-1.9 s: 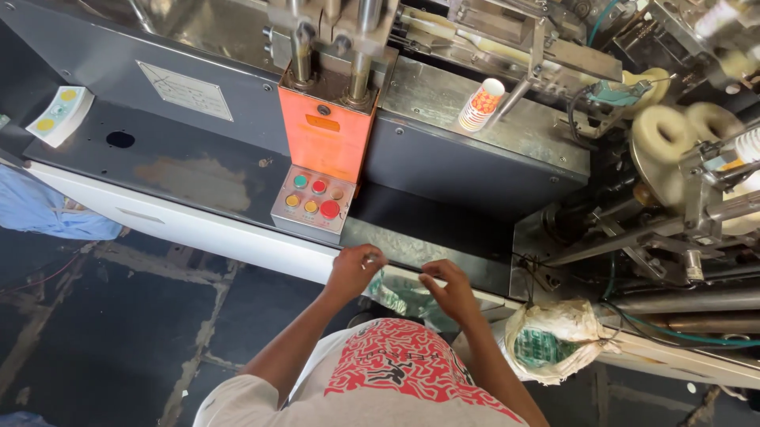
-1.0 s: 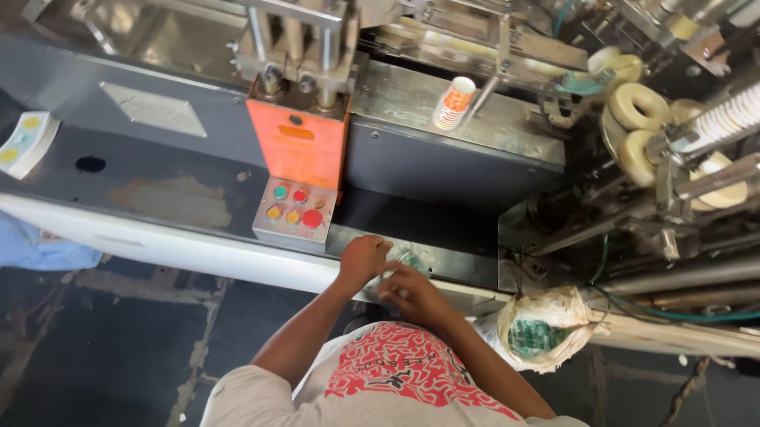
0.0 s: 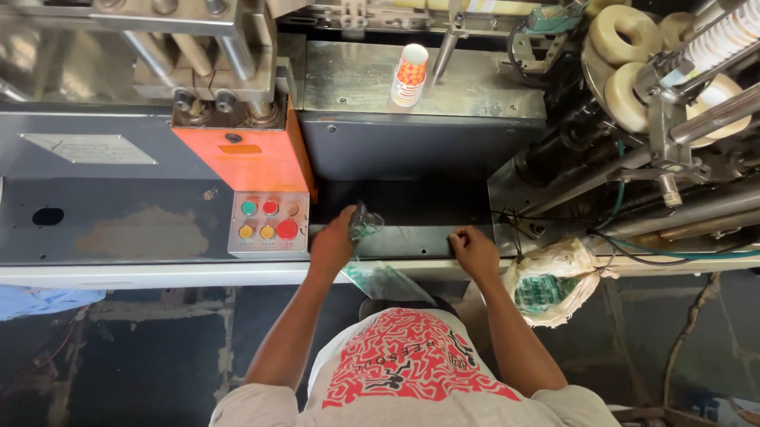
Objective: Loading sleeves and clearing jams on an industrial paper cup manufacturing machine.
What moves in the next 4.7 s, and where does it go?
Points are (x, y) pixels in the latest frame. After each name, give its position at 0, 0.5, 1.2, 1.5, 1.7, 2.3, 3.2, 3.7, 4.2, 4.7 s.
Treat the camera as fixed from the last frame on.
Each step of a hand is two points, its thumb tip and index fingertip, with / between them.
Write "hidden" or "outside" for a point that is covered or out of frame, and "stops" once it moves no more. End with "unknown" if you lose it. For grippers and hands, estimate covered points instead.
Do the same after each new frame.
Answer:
clear plastic sleeve with green print: (370, 263) (365, 236) (364, 195) (361, 198) (359, 200) (359, 216) (347, 238) (347, 245) stops
left hand: (349, 237)/(348, 208) (361, 228)/(358, 201) (351, 195)/(353, 188) (349, 198)/(352, 187) (348, 203)/(351, 190) (354, 220)/(352, 201) (352, 231)/(341, 207) (351, 232)/(339, 213) (349, 231)/(337, 212) (345, 233)/(337, 213)
right hand: (450, 232)/(455, 234) (452, 218)/(458, 226) (444, 185)/(450, 190) (443, 187)/(447, 190) (441, 189)/(446, 193) (441, 211)/(446, 217) (438, 233)/(442, 239) (437, 237)/(441, 243) (437, 234)/(440, 239) (433, 232)/(436, 237)

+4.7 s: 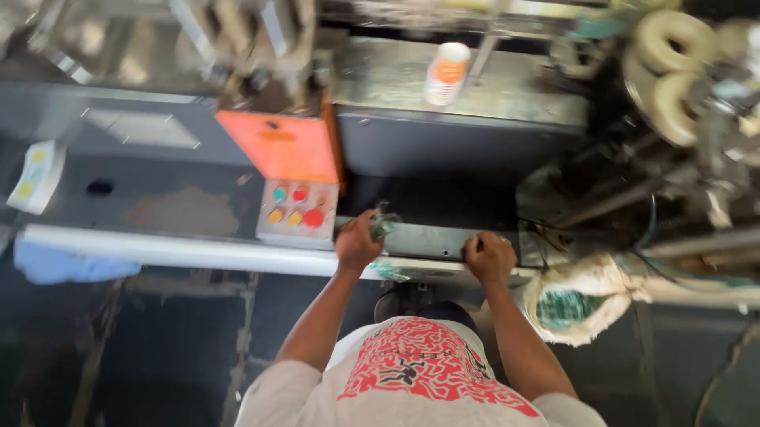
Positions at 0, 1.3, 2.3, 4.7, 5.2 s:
clear plastic sleeve with green print: (382, 243) (378, 244) (384, 229) (362, 236) (356, 258)
left hand: (381, 231)/(374, 210) (382, 231)/(374, 214) (387, 226)/(380, 217) (363, 223)/(360, 201) (372, 258)/(360, 222)
right hand: (472, 236)/(475, 242) (472, 237)/(475, 244) (464, 218)/(471, 225) unknown

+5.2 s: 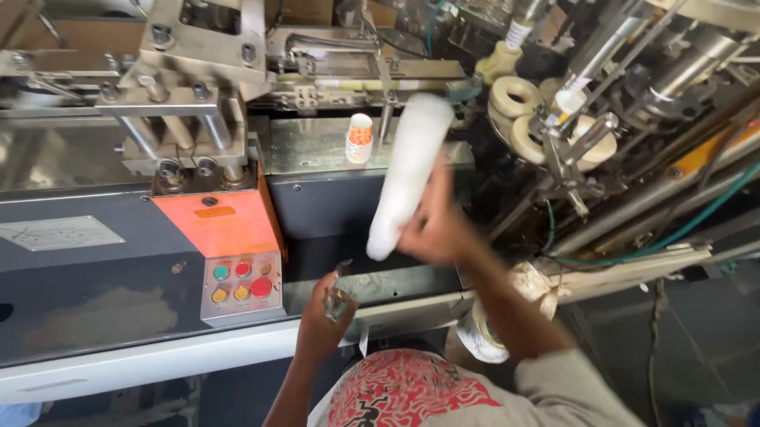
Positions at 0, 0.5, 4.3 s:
clear plastic sleeve with green print: (340, 311) (354, 296) (327, 329)
long stack of white paper cups: (407, 176) (380, 266) (328, 321)
left hand: (357, 305)/(335, 273) (379, 303)/(359, 267) (316, 280)/(324, 265)
right hand: (400, 219)/(435, 146) (370, 274)/(406, 238) (364, 167)/(368, 143)

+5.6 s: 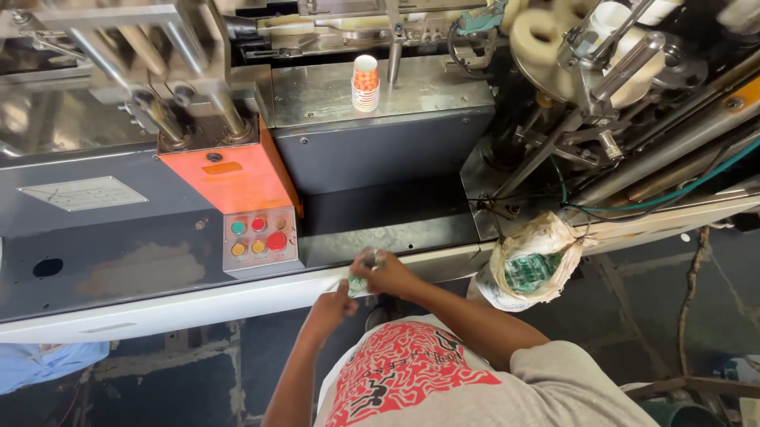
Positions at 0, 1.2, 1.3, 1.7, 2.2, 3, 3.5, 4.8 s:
clear plastic sleeve with green print: (357, 282) (341, 311) (337, 299) (292, 363) (218, 368) hidden hidden hidden
long stack of white paper cups: (355, 287) (343, 316) (333, 325) (292, 366) (226, 372) hidden hidden hidden
left hand: (345, 285)/(351, 295) (335, 296)/(332, 293) (332, 297)/(340, 295) (329, 285)/(327, 283) (193, 354)/(192, 358) (313, 89)/(311, 82) (308, 73)/(304, 69) (302, 55)/(295, 48)
right hand: (354, 269)/(351, 273) (339, 303)/(342, 286) (336, 301)/(339, 286) (342, 276)/(343, 276) (362, 260)/(360, 255) (413, 87)/(414, 90) (403, 65)/(406, 64) (372, 47)/(385, 27)

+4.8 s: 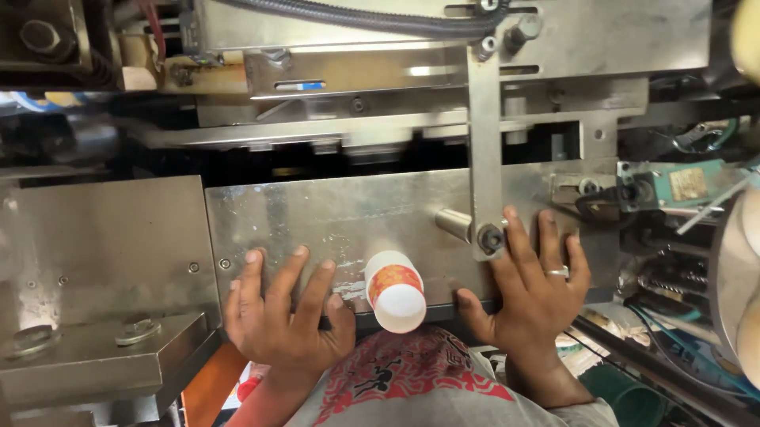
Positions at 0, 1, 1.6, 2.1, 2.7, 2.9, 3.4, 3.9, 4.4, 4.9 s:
left hand: (332, 292)/(328, 261) (323, 339)/(317, 313) (332, 337)/(327, 314) (325, 336)/(321, 314) (327, 340)/(323, 313) (336, 354)/(327, 316) (330, 341)/(321, 309) (324, 339)/(317, 309) (331, 358)/(324, 331) (353, 384)/(348, 370)
right hand: (461, 280)/(498, 235) (478, 285)/(473, 254) (494, 291)/(489, 264) (519, 308)/(510, 279) (518, 291)/(508, 266) (525, 289)/(514, 263) (505, 284)/(498, 256) (492, 277)/(485, 255) (510, 316)/(505, 289) (540, 415)/(530, 402)

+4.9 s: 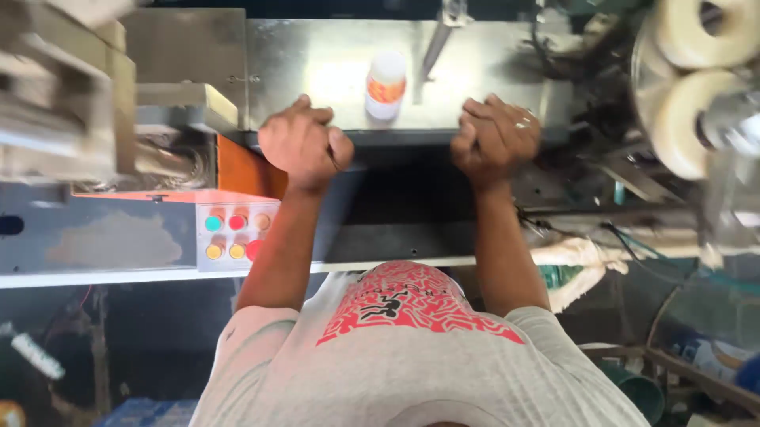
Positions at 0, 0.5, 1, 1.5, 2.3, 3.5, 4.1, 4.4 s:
long white machine cover panel: (208, 272) (208, 272) (208, 272) (208, 272) (204, 299) (158, 296) (210, 289) (201, 297)
clear plastic sleeve with green print: hidden hidden (532, 280) (488, 293) (254, 379) (175, 319) (229, 306) (226, 308)
left hand: (334, 122)/(329, 124) (338, 110)/(330, 108) (371, 193)/(361, 179) (489, 306)/(482, 297) (246, 319)/(220, 299) (241, 309)/(223, 290) (235, 304)/(225, 292) (235, 309)/(228, 299)
right hand: (473, 121)/(467, 122) (540, 280)/(548, 276) (509, 287)/(510, 285) (471, 303)/(482, 283) (347, 315)/(347, 296) (306, 306)/(305, 291) (303, 294)/(362, 294) (310, 289)/(360, 301)

